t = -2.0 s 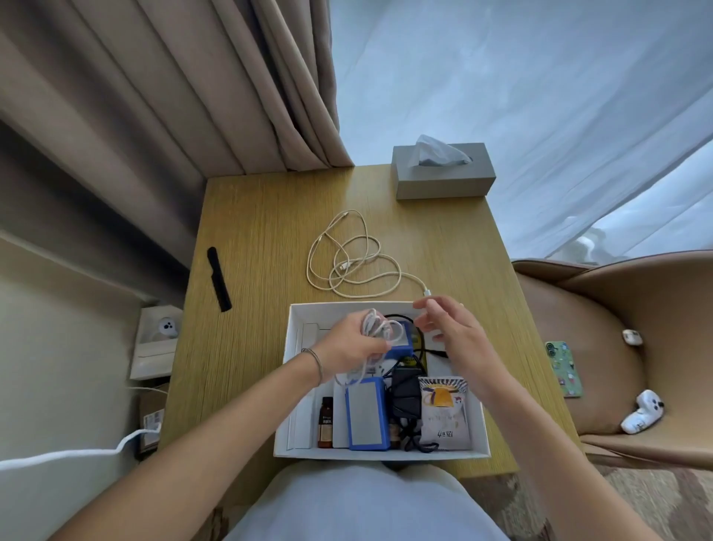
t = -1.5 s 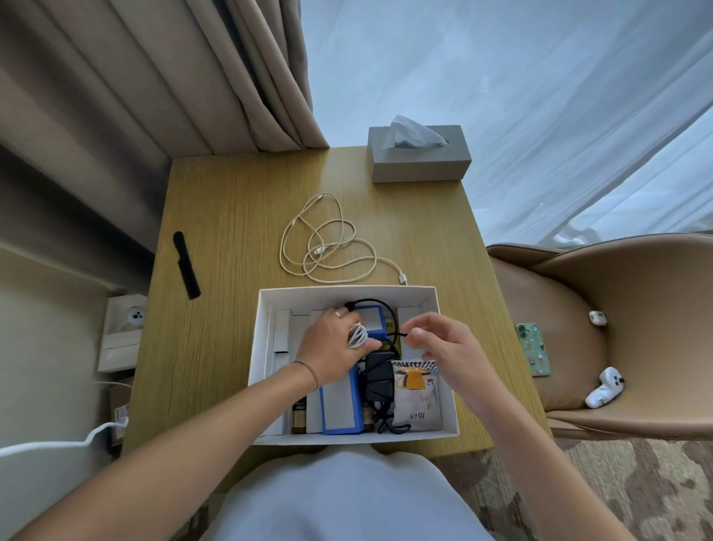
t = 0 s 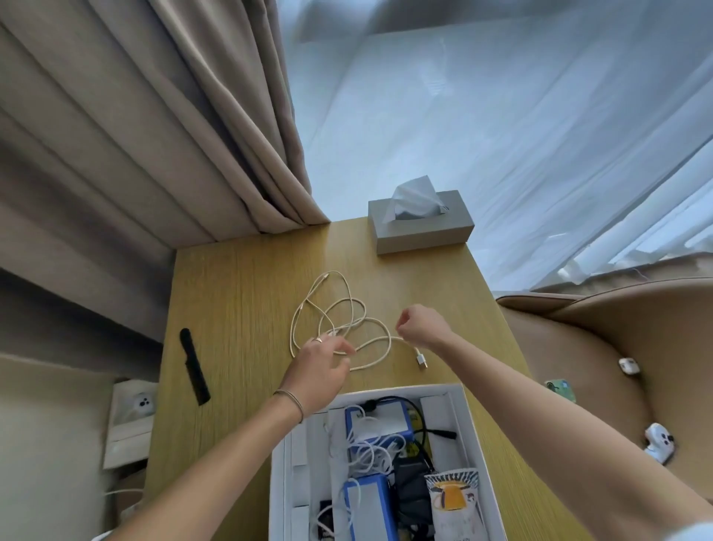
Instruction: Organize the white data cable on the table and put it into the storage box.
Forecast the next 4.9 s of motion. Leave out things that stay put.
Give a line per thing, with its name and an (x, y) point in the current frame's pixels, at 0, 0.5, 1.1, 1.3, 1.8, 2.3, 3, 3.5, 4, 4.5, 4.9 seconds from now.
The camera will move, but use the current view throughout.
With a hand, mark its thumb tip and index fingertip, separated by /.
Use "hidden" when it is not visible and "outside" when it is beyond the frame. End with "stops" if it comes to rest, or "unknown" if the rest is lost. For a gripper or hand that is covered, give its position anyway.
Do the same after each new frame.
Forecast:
thick white USB cable: (362, 335) (359, 331) (382, 323) (381, 319) (344, 302) (286, 327) (356, 397) (359, 429) (365, 422) (348, 419) (356, 423)
left hand: (346, 356)/(354, 354) (349, 354)/(357, 351) (374, 308)/(392, 317) (387, 304)/(386, 323) (344, 268)/(351, 303) (238, 279)/(257, 292) (335, 391)/(351, 419) (322, 426)/(334, 455) (347, 444)/(334, 474) (339, 435)/(315, 475) (286, 406)/(286, 393)
right hand: (401, 326)/(397, 329) (395, 332)/(394, 335) (387, 306)/(394, 305) (385, 299)/(391, 298) (324, 361)/(338, 276) (333, 379)/(339, 384) (377, 376)/(367, 376) (374, 425)/(373, 440) (379, 417)/(389, 438) (385, 408)/(397, 419) (353, 369)/(350, 372)

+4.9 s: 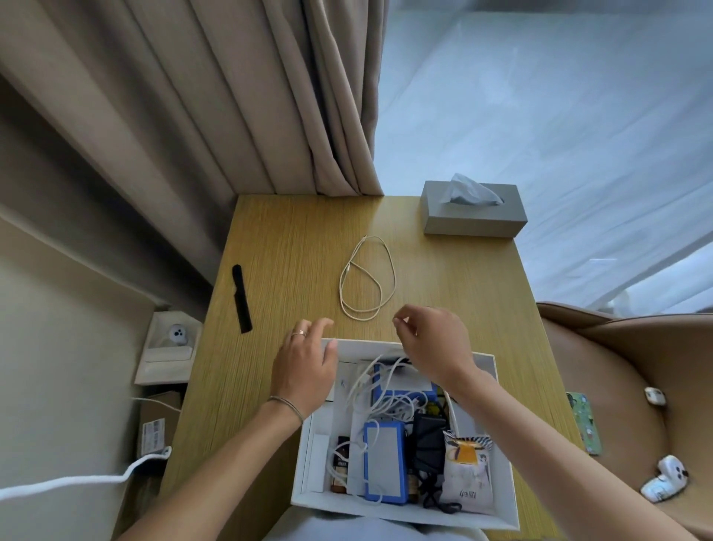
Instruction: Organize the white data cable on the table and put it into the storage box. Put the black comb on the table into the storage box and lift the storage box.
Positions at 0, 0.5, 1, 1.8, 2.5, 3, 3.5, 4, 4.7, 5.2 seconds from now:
slim white data cable: (367, 279) (367, 279) (365, 298) (378, 279) (394, 301) (404, 383) (420, 402) (422, 429) stops
black comb: (242, 299) (242, 299) (242, 299) (242, 299) (242, 299) (242, 299) (242, 299) (240, 300) (256, 298) (288, 320)
left hand: (330, 339)/(330, 330) (324, 334)/(333, 347) (324, 333)/(333, 346) (324, 336)/(332, 349) (323, 338)/(330, 352) (323, 336)/(330, 352) (312, 334)/(328, 347) (252, 319)/(242, 326) (252, 317)/(245, 317) (283, 348)/(277, 337)
right hand: (398, 317)/(394, 322) (358, 270)/(364, 277) (343, 274)/(350, 281) (361, 253)/(355, 260) (407, 269)/(398, 298) (404, 388)/(401, 408) (380, 432)/(385, 435) (343, 341)/(330, 341) (347, 365)/(332, 362) (377, 373)/(359, 369)

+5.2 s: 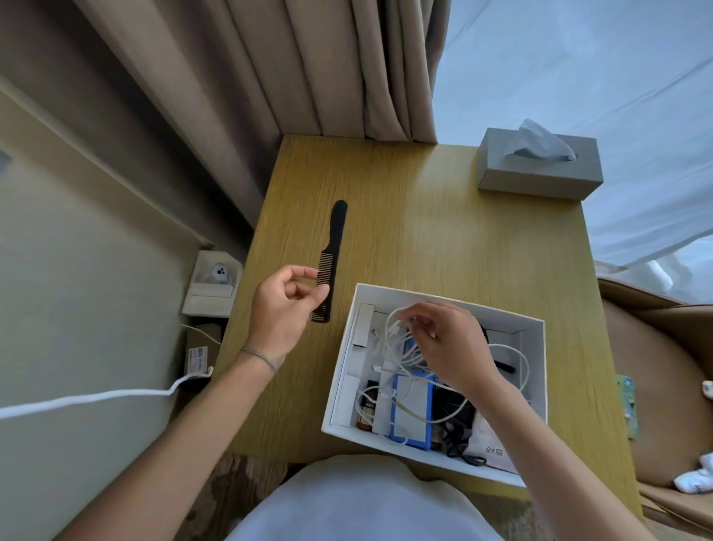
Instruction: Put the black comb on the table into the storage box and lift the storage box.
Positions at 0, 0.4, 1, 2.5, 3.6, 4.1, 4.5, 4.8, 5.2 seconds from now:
thin bundled white cable: (424, 360) (424, 360) (424, 360) (465, 375) outside outside hidden hidden hidden
thick white USB cable: (403, 340) (403, 340) (403, 340) (518, 373) outside hidden hidden hidden hidden
slim white data cable: (446, 390) (446, 390) (446, 390) (510, 407) outside hidden hidden hidden hidden
black comb: (330, 261) (382, 346) (380, 345) (394, 373) outside outside hidden hidden hidden
white storage box: (439, 382) (439, 382) (439, 382) (468, 394) outside outside hidden hidden hidden
left hand: (324, 287)/(319, 275) (369, 373)/(371, 363) (382, 364)/(376, 375) (366, 343)/(345, 368) outside outside unknown
right hand: (417, 322)/(399, 317) (439, 344)/(419, 340) (463, 362)/(445, 360) (586, 444)/(590, 482) outside unknown

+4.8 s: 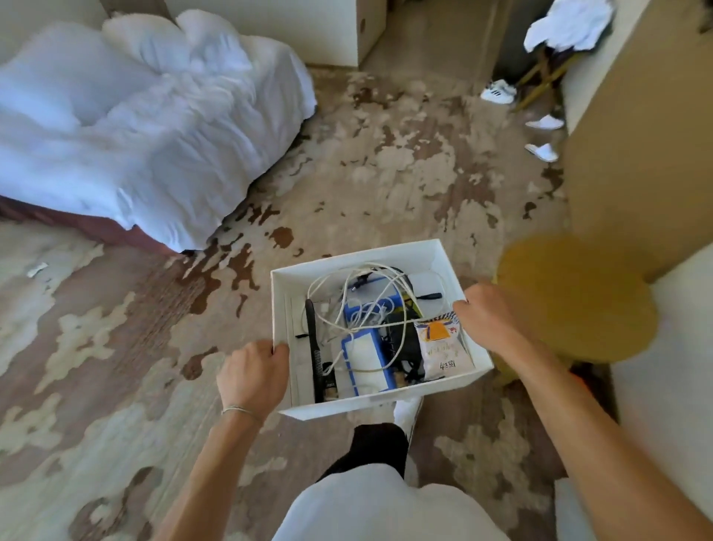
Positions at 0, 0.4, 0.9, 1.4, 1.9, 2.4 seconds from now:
thin bundled white cable: (368, 316) (467, 271) (547, 242) (599, 245) (591, 264) (586, 272)
thick white USB cable: (363, 284) (473, 241) (556, 215) (607, 221) (595, 246) (591, 257)
slim white data cable: (385, 318) (487, 275) (565, 247) (620, 248) (608, 268) (602, 278)
black comb: (314, 350) (414, 284) (493, 244) (549, 244) (553, 262) (552, 269)
white storage box: (373, 329) (471, 282) (549, 248) (602, 248) (594, 267) (591, 276)
left hand: (276, 345)/(270, 375) (384, 268)/(377, 288) (473, 223)/(465, 238) (532, 225)/(522, 236) (538, 247)/(529, 255) (540, 256)/(528, 264)
right hand: (463, 304)/(475, 318) (558, 293)/(568, 307) (637, 276)/(639, 294) (676, 278)/(676, 294) (654, 287)/(656, 304) (645, 297)/(647, 312)

